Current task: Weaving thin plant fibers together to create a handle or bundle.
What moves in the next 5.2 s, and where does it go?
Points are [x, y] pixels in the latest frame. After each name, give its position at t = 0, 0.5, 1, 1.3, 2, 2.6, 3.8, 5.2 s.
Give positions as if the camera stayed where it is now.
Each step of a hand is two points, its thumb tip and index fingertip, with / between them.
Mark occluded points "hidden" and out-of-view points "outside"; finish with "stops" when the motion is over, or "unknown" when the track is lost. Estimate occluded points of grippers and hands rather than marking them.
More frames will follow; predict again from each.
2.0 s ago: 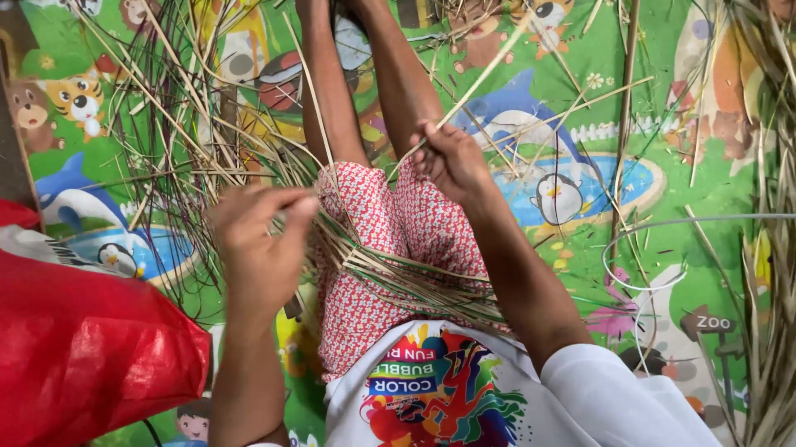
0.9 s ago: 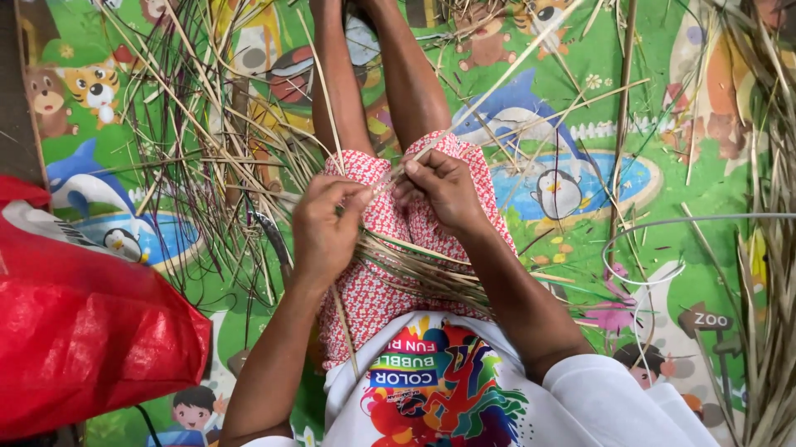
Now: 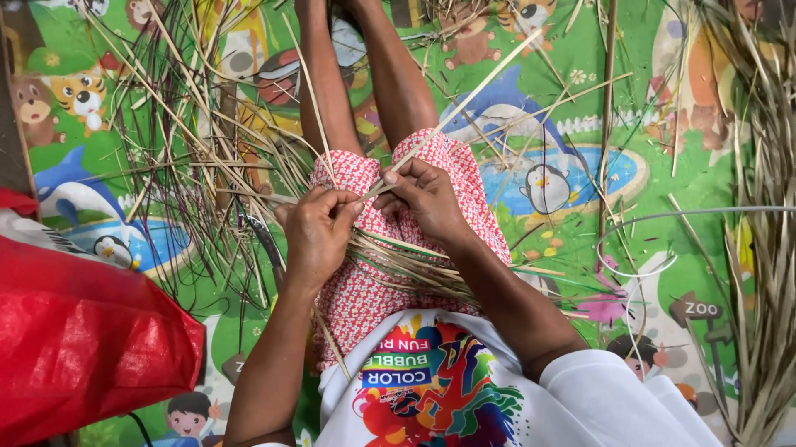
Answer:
bundle of tan and green plant fibers: [379, 251] [379, 251] [379, 251] [379, 251] [348, 248] [350, 245] [353, 241] [358, 240]
long pale fiber strip: [400, 165] [400, 168] [300, 199] [324, 209] [347, 220] [344, 219] [376, 170] [390, 189]
left hand: [360, 206]/[356, 201] [324, 238]/[323, 233] [281, 226]/[278, 218] [321, 218]/[321, 219] [331, 235]/[332, 233] [324, 237]/[328, 231] [291, 245]/[295, 239] [337, 250]/[337, 243]
right hand: [390, 175]/[388, 176] [499, 88]/[499, 84] [562, 63]/[569, 46] [381, 158]/[373, 153] [352, 219]/[353, 213] [343, 215]/[353, 209] [392, 159]/[388, 161] [358, 229]/[357, 223]

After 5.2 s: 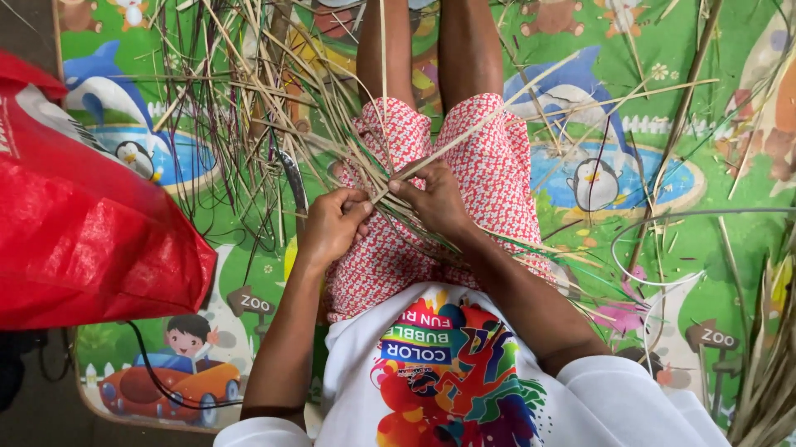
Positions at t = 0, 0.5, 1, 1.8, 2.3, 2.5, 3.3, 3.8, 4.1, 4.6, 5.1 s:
long pale fiber strip: [435, 155] [432, 153] [429, 150] [423, 131] [431, 143] [429, 140] [429, 143] [430, 145] [433, 133] [441, 128] [426, 122]
left hand: [366, 208]/[367, 200] [370, 205]/[372, 206] [361, 203]/[367, 200] [365, 201]/[363, 195] [368, 198]/[368, 193] [368, 200]/[369, 194] [370, 193]/[370, 194] [377, 195]/[373, 196] [383, 200]/[376, 201] [381, 201]/[377, 207] [370, 194]/[369, 201]
right hand: [395, 190]/[394, 183] [389, 187]/[388, 183] [387, 186]/[386, 182] [368, 200]/[374, 197] [383, 230]/[385, 226] [383, 225]/[384, 226] [395, 197]/[397, 191] [381, 203]/[393, 207] [381, 216]/[383, 216] [379, 180]/[389, 178] [385, 200]/[395, 197]

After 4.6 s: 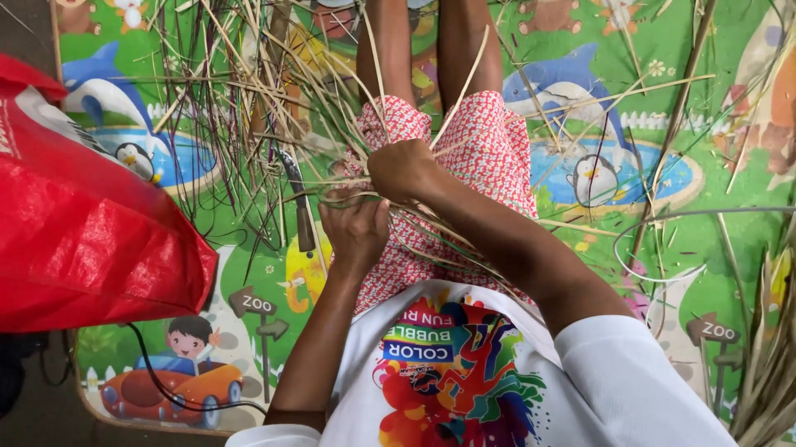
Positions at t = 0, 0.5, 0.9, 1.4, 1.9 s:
right hand: [382, 182]/[392, 179] [388, 201]/[398, 198] [394, 203]/[401, 200] [400, 200]/[406, 192] [384, 187]/[396, 199]

